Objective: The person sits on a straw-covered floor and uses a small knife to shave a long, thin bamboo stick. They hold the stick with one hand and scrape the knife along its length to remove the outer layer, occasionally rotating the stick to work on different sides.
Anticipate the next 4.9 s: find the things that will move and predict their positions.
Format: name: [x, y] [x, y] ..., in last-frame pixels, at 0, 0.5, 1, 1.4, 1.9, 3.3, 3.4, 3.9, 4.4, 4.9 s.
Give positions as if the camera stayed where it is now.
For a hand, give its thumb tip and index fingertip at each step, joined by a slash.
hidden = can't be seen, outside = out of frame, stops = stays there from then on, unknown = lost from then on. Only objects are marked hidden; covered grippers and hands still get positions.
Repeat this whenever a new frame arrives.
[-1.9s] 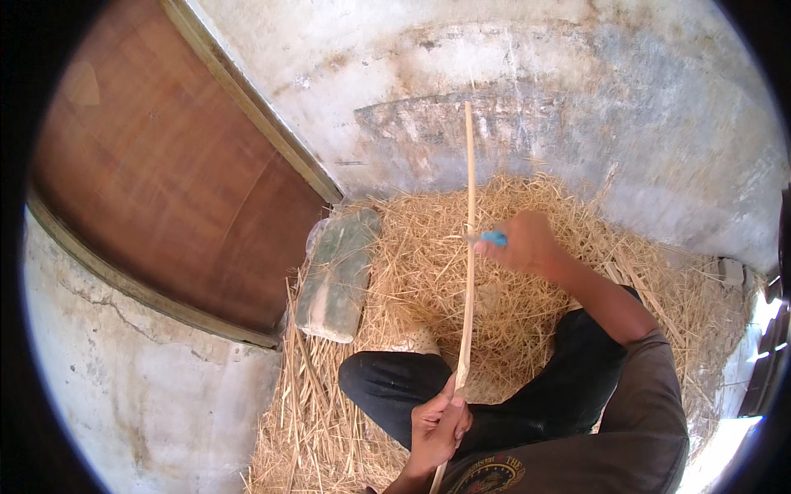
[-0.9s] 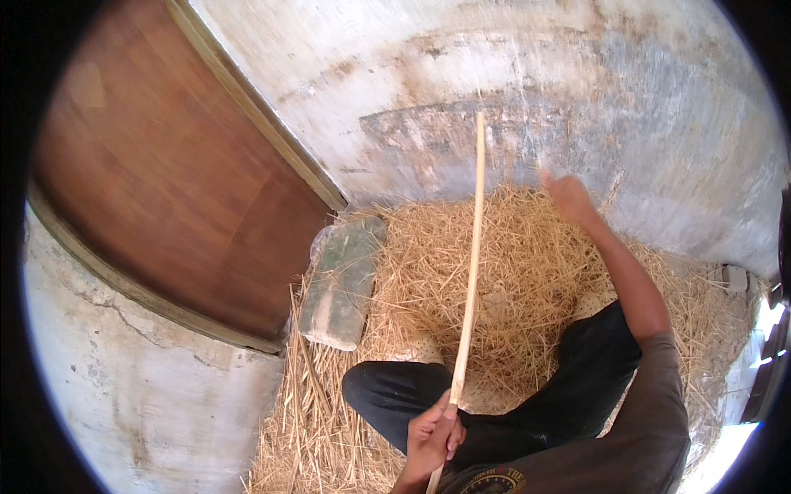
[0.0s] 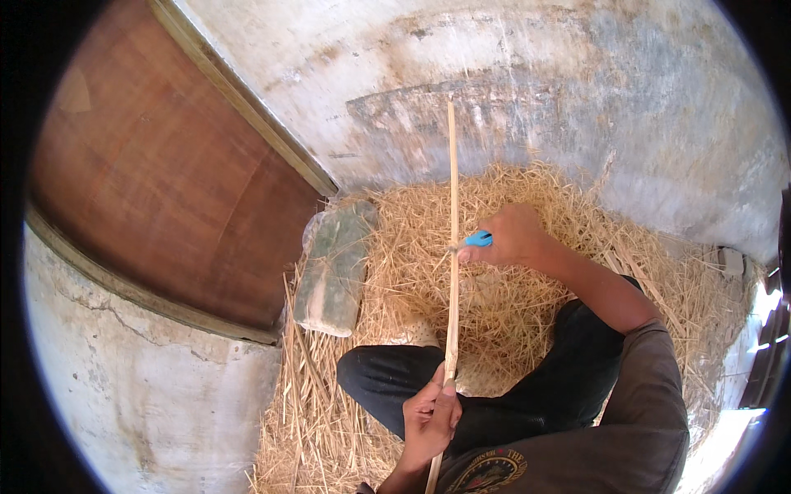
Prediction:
long thin bamboo stick: [454, 303] [472, 307] [488, 286] [477, 269] [481, 261] [545, 353] [489, 349] [474, 348] [474, 355] [469, 343]
blue utility knife: [478, 240] [498, 192] [513, 170] [524, 153] [507, 188] [542, 171] [542, 175] [502, 233] [502, 228] [535, 174]
left hand: [450, 386]/[448, 360] [466, 407]/[465, 380] [468, 383]/[467, 354] [472, 313]/[474, 285] [482, 280]/[492, 282] [496, 444]/[503, 432] [475, 419]/[488, 415] [467, 409]/[468, 383] [470, 424]/[468, 399] [460, 419]/[462, 395]
right hand: [460, 267]/[501, 248] [479, 191]/[517, 198] [489, 171]/[507, 195] [506, 133]/[510, 151] [486, 175]/[489, 201] [518, 164]/[548, 189] [522, 164]/[550, 192] [477, 255]/[517, 248] [484, 240]/[521, 237] [531, 162]/[544, 199]

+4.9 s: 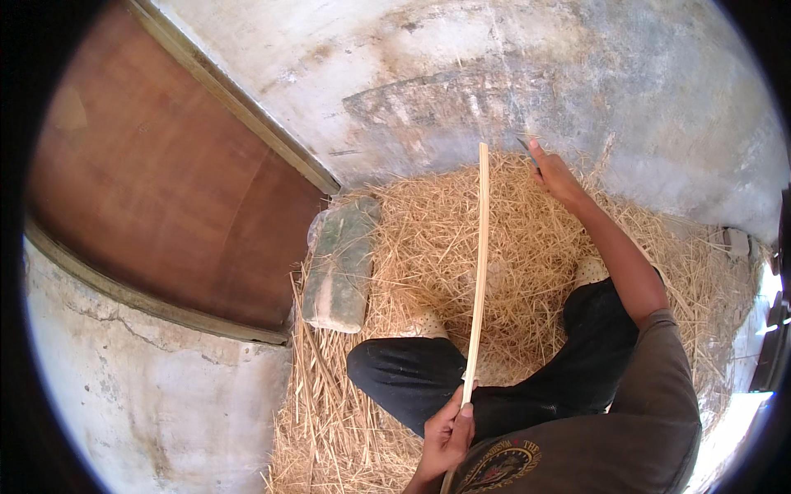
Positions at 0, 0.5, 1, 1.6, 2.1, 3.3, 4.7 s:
long thin bamboo stick: [476, 331] [478, 328] [463, 329] [475, 349] [456, 344] [467, 342] [464, 292]
blue utility knife: [534, 158] [514, 197] [491, 254] [494, 233] [499, 236] [510, 200] [485, 244]
left hand: [470, 408]/[471, 384] [475, 357]/[483, 339] [468, 347]/[471, 327] [477, 370]/[481, 350] [459, 367]/[465, 349] [465, 366]/[472, 348] [456, 359]/[466, 344]
right hand: [529, 146]/[545, 184] [486, 200]/[493, 211] [474, 277]/[511, 259] [477, 249]/[516, 239] [479, 249]/[514, 245] [487, 199]/[504, 223] [465, 269]/[504, 258]

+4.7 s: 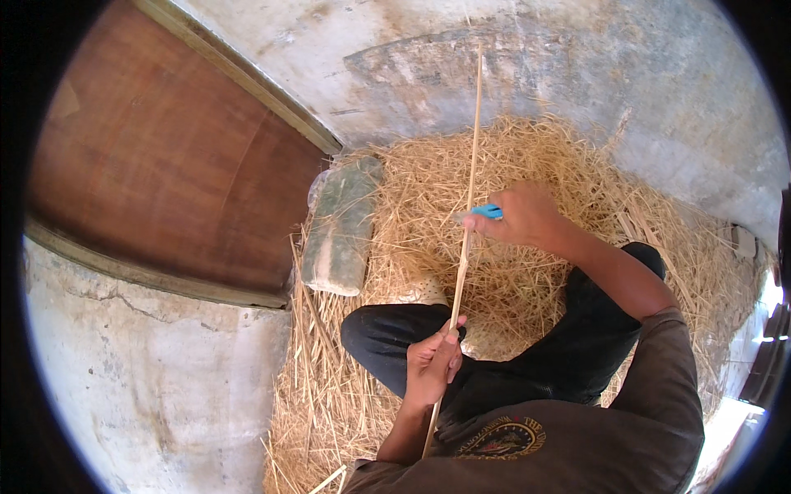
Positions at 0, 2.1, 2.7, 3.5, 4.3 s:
long thin bamboo stick: [463, 262] [465, 279] [485, 290] [506, 277] [474, 274]
blue utility knife: [488, 212] [490, 218] [516, 180] [544, 136] [495, 242]
left hand: [452, 334]/[463, 318] [452, 394]/[454, 372] [456, 409]/[461, 391] [462, 394]/[476, 380] [466, 336]/[478, 319]
right hand: [466, 238]/[508, 228] [472, 245]/[516, 234] [495, 191]/[538, 192] [517, 128]/[528, 152] [478, 266]/[515, 242]

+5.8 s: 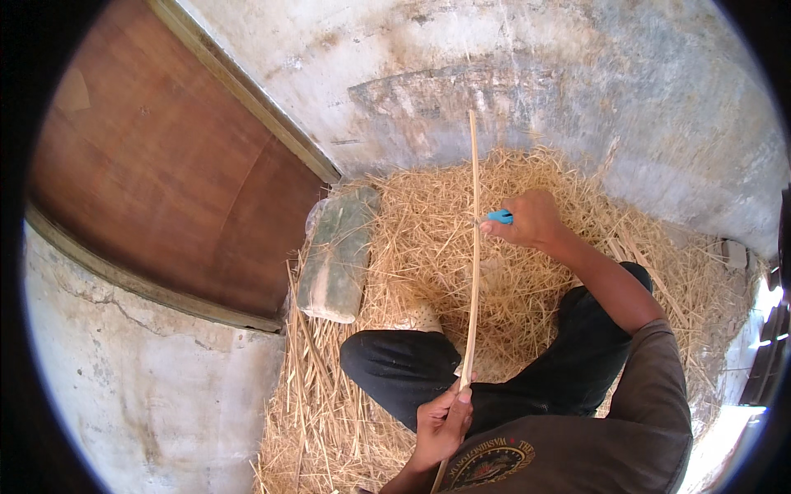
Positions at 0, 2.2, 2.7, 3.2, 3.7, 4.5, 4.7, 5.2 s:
long thin bamboo stick: [473, 315] [540, 315] [509, 299] [511, 294] [439, 291] [453, 272] [459, 276] [467, 284]
blue utility knife: [499, 217] hidden [565, 156] [587, 147] [528, 199] [479, 295] [484, 270] [485, 246]
left hand: [466, 395]/[475, 373] [474, 435]/[473, 448] [468, 402]/[477, 385] [460, 392]/[476, 387] [445, 349]/[456, 336] [450, 335]/[465, 340] [455, 341]/[467, 352] [465, 348]/[471, 361]
right hand: [482, 229]/[521, 225] [563, 126]/[578, 158] [546, 139]/[535, 160] [580, 118]/[579, 139] [511, 214]/[525, 208] [469, 309]/[500, 286] [468, 300]/[505, 278] [467, 266]/[504, 250]

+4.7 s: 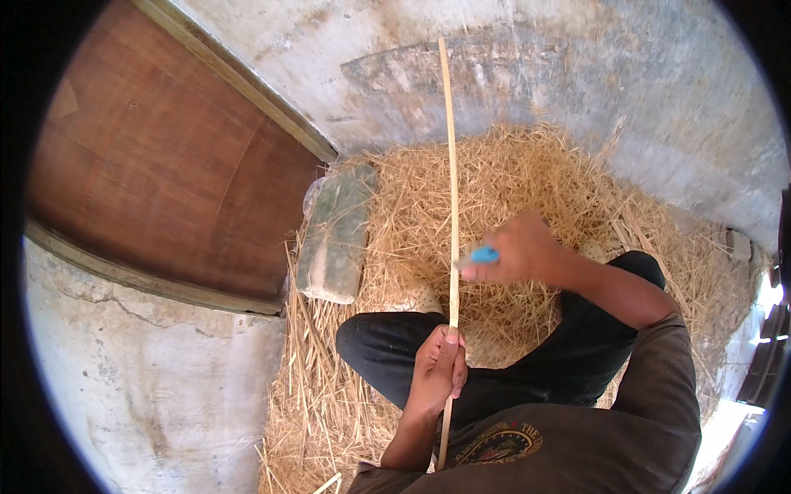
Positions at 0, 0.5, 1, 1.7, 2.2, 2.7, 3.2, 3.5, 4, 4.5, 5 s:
long thin bamboo stick: [455, 262] [464, 271] [467, 268] [514, 284] [462, 281] [452, 284] [456, 299] [446, 290] [455, 290] [485, 303] [452, 300]
blue utility knife: [482, 256] [484, 229] [494, 191] [561, 103] [527, 206] [474, 241] [473, 269] [467, 229] [476, 194] [565, 74] [476, 246]
left hand: [451, 332]/[464, 343] [461, 339]/[467, 353] [461, 346]/[466, 360] [467, 424]/[472, 428] [447, 397]/[457, 386] [452, 394]/[443, 365] [447, 403]/[436, 376] [442, 402]/[432, 373] [445, 408]/[447, 393] [453, 425]/[456, 404] [442, 398]/[445, 372]
right hand: [465, 288]/[505, 263] [464, 251]/[505, 233] [469, 218]/[510, 214] [536, 99]/[569, 119] [507, 213]/[538, 211] [456, 271]/[498, 246] [456, 285]/[503, 259] [452, 262]/[490, 226] [460, 203]/[501, 187] [545, 64]/[569, 97] [460, 285]/[497, 262]

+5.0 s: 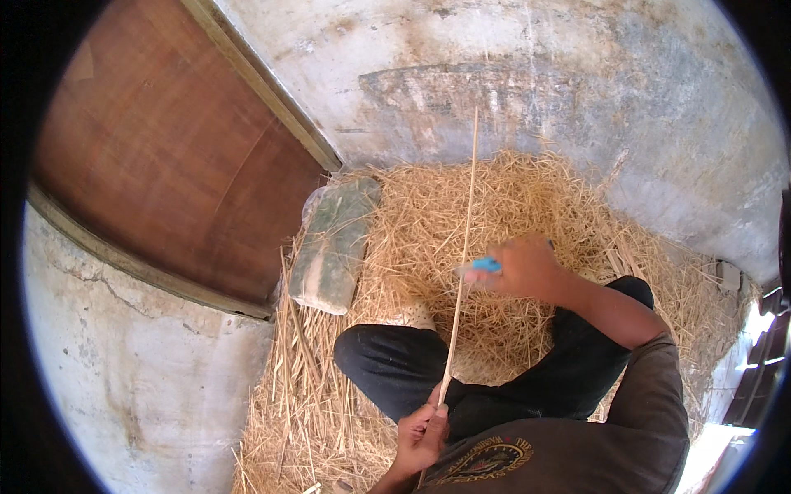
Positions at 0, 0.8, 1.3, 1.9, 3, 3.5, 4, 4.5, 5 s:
long thin bamboo stick: [457, 315] [452, 319] [457, 321] [476, 320] [392, 228] [382, 133] [431, 102] [467, 172] [454, 162]
blue utility knife: [484, 264] [473, 311] [479, 266] [509, 186] [616, 181] hidden hidden hidden hidden
left hand: [443, 410]/[446, 385] [443, 420]/[439, 393] [446, 427]/[443, 400] [452, 438]/[456, 439] [400, 348]/[409, 321] [388, 130]/[385, 102] [424, 82]/[421, 62] [458, 133]/[461, 127] [419, 76]/[428, 75]
right hand: [468, 300]/[502, 281] [459, 328]/[491, 302] [465, 278]/[499, 260] [490, 196]/[527, 193] [615, 185]/[623, 196] [582, 369]/[586, 370] [576, 405]/[586, 409] [571, 396]/[580, 402] [574, 389]/[576, 395]

